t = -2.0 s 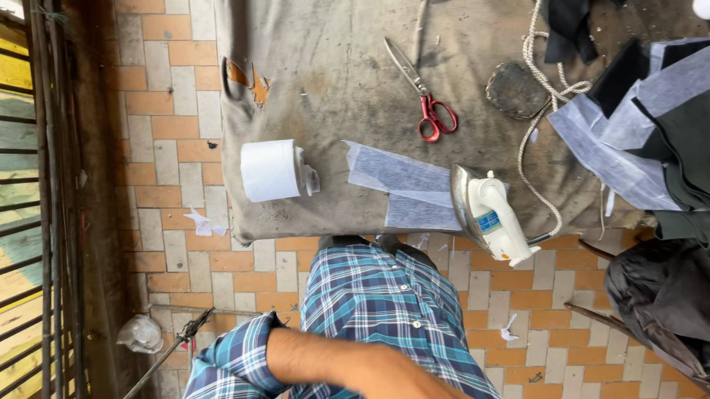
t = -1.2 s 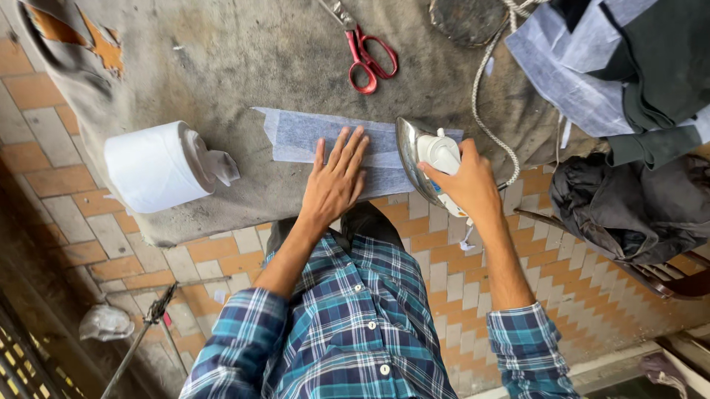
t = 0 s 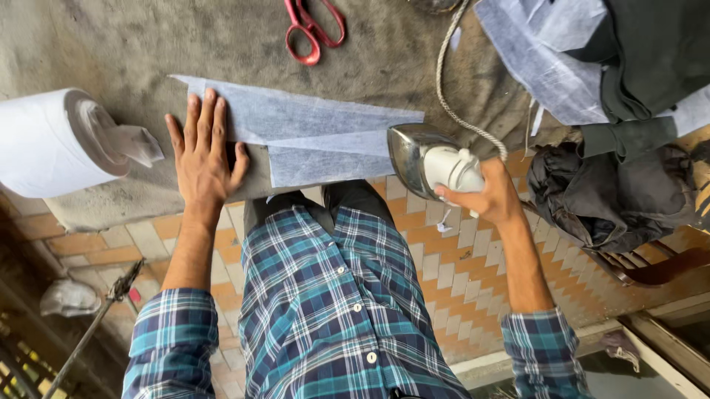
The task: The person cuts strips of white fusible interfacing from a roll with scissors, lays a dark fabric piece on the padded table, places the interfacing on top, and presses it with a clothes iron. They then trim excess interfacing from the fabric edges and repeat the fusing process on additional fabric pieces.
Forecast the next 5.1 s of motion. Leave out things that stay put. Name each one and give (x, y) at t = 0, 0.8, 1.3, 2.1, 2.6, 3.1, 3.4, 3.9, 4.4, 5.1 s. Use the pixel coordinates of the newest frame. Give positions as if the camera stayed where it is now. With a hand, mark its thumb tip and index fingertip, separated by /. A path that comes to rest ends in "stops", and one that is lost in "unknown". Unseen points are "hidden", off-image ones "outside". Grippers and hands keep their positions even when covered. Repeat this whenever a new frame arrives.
white clothes iron: (435, 166) (393, 135) (404, 140) (326, 166) (325, 161) (328, 166) (390, 175) (236, 112) (223, 108) (358, 152)
left hand: (240, 143)/(218, 99) (219, 124)/(220, 87) (220, 122)/(220, 87) (174, 87)/(173, 59) (181, 97)/(177, 57) (174, 96)/(173, 60) (173, 109)/(170, 81) (204, 153)/(191, 136) (210, 158)/(199, 131) (211, 146)/(206, 134)
right hand: (437, 188)/(441, 175) (399, 158)/(409, 156) (413, 165)/(424, 164) (306, 195)/(321, 184) (313, 198)/(337, 190) (326, 202)/(337, 192) (372, 209)/(384, 188) (218, 144)/(245, 128) (203, 131)/(222, 115) (347, 202)/(366, 168)

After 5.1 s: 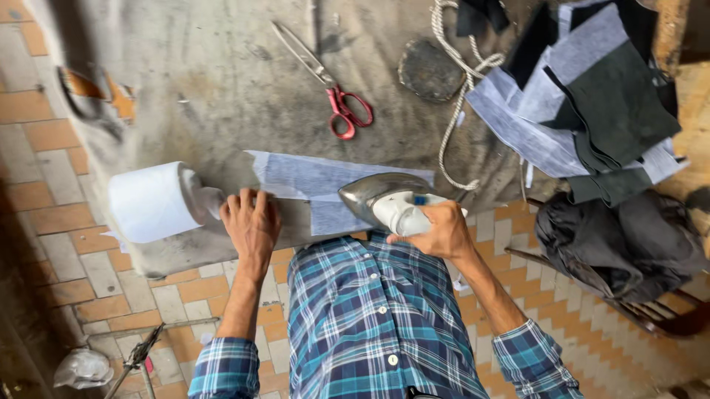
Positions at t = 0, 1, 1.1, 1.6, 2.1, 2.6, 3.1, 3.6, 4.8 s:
white clothes iron: (394, 204) (438, 195) (438, 194) (448, 67) (454, 71) stops
red-handled scissors: (333, 89) (333, 89) (333, 89) (333, 89) (333, 89) (333, 89) (333, 89) (333, 89) (342, 100)
dark fabric piece with white interfacing: (333, 188) (333, 188) (333, 188) (333, 188) (333, 188) (343, 190) (321, 218) (295, 229) (269, 123)
left hand: (272, 205)/(270, 195) (340, 184)/(341, 154) (341, 184)/(342, 153) (337, 179)/(342, 154) (292, 190)/(267, 165) (275, 181)/(255, 170) (293, 171)/(310, 202) (245, 167)/(261, 160) (341, 202)/(326, 165)
right hand: (388, 241)/(401, 216) (431, 209)/(447, 204) (433, 210)/(448, 197) (440, 84)/(460, 64) (412, 197)/(436, 161) (414, 197)/(426, 188) (383, 286)/(370, 275) (374, 335)/(357, 343) (344, 136)/(353, 112)

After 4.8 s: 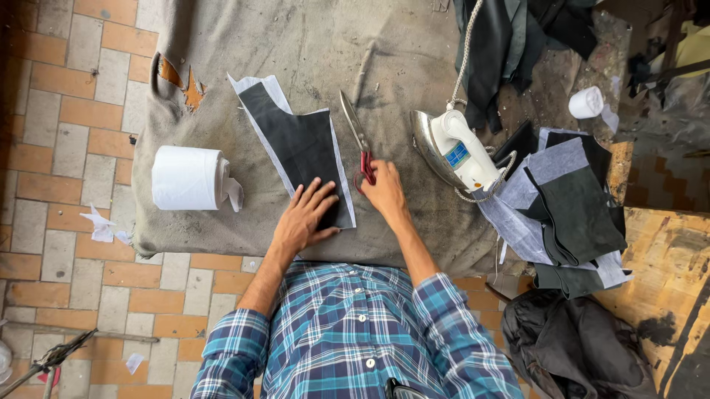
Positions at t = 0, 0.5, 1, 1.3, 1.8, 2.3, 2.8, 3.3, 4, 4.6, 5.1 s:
red-handled scissors: (363, 150) (381, 258) (364, 258) (365, 255) (363, 249) (361, 248) (359, 249) (360, 250) (357, 247) stops
dark fabric piece with white interfacing: (300, 150) (301, 149) (302, 151) (302, 151) (303, 153) (307, 169) (307, 169) (305, 173) (307, 177) (307, 183) (306, 195)
left hand: (340, 229)/(337, 194) (338, 232)/(340, 219) (340, 234)/(343, 224) (340, 235)/(344, 224) (341, 237)/(346, 226) (346, 251)/(349, 240) (342, 252)/(343, 242) (341, 255)/(342, 246) (337, 251)/(336, 242) (333, 248)/(332, 242) (329, 249)/(326, 246)
right hand: (358, 175)/(370, 159) (373, 275)/(379, 286) (361, 277)/(364, 285) (359, 271)/(364, 279) (355, 264)/(363, 275) (354, 258)/(361, 272) (352, 260)/(357, 274) (346, 254)/(354, 270) (346, 256)/(353, 273) (346, 252)/(350, 270) (345, 250)/(344, 264)

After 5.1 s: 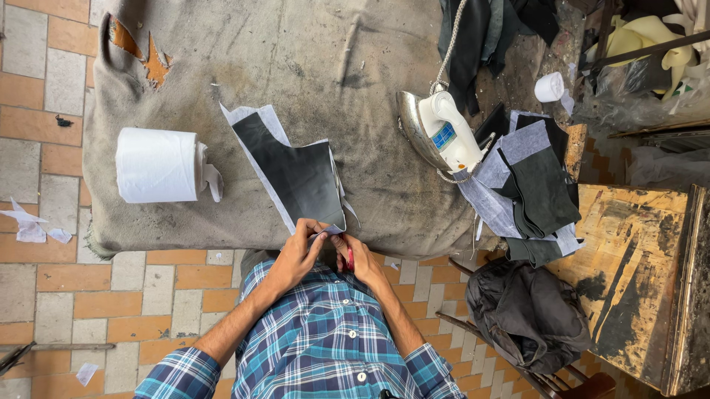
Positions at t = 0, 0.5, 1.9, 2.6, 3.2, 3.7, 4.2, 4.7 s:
red-handled scissors: (343, 229) (342, 230) (341, 224) (370, 248) (354, 236) (351, 234) (358, 239) (367, 238)
dark fabric piece with white interfacing: (295, 180) (296, 180) (292, 193) (271, 207) (271, 207) (271, 207) (267, 202) (384, 10)
left hand: (323, 235)/(318, 232) (316, 232)/(311, 228) (301, 239)/(294, 236) (306, 247)/(303, 224) (298, 242)/(296, 236) (298, 241)/(295, 235) (295, 235)/(288, 217) (340, 75)/(350, 64)
right hand: (337, 235)/(333, 250) (334, 236)/(337, 253) (337, 234)/(342, 253) (378, 272)/(392, 273) (358, 259)/(371, 259) (352, 257)/(372, 257) (366, 254)/(376, 264) (374, 254)/(379, 265)

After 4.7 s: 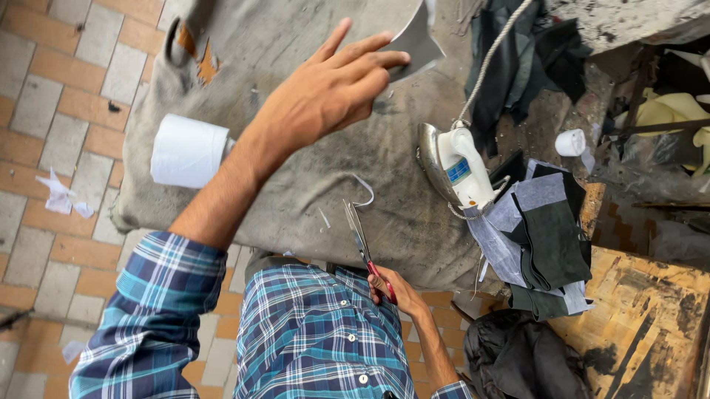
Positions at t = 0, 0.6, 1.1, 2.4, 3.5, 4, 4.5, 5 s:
red-handled scissors: (367, 257) (386, 261) (389, 250) (383, 212) (390, 179) (401, 259) (386, 280) (368, 256)
dark fabric piece with white interfacing: (413, 47) (324, 126) (324, 128) (326, 129) (323, 124) (327, 131) (326, 133) (339, 147)
left hand: (363, 95)/(373, 86) (297, 197)/(300, 184) (347, 194)/(349, 201) (353, 199)/(353, 203) (348, 203)/(349, 205) (322, 230)/(323, 225) (364, 198)/(373, 190) (382, 215)/(397, 210)
right hand: (371, 274)/(375, 287) (388, 275)/(389, 290) (391, 264)/(400, 275) (384, 233)/(402, 235) (402, 208)/(424, 188) (402, 286)/(415, 282) (386, 293)/(382, 306) (367, 257)/(346, 274)

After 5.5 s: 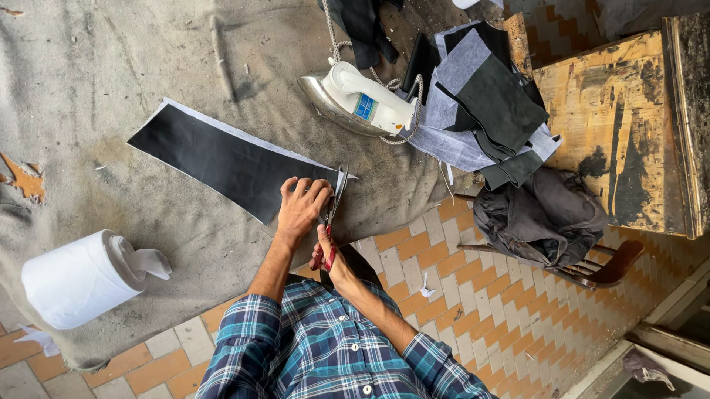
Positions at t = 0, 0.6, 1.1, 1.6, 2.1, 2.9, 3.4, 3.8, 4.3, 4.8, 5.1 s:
red-handled scissors: (328, 224) (326, 228) (333, 227) (375, 282) (351, 263) (351, 254) (342, 249) (341, 249) (334, 245) (318, 233) (316, 227)
dark fabric piece with white interfacing: (233, 161) (231, 162) (232, 162) (235, 183) (238, 185) (239, 185) (239, 186) (241, 187) (245, 191) stops
left hand: (324, 198)/(329, 189) (329, 195)/(330, 187) (328, 197)/(329, 189) (310, 251)/(311, 236) (316, 255)/(316, 243) (318, 253)/(316, 242) (319, 255)/(318, 244) (321, 257)/(318, 246) (323, 264)/(321, 252) (324, 265)/(319, 255) (324, 267)/(326, 257)
right hand: (324, 226)/(317, 249) (318, 226)/(313, 250) (320, 237)/(325, 259) (380, 293)/(390, 305) (354, 279)/(366, 284) (352, 272)/(369, 274) (343, 268)/(362, 272) (339, 266)/(358, 269) (327, 261)/(342, 265) (316, 250)/(335, 256) (312, 243)/(331, 250)

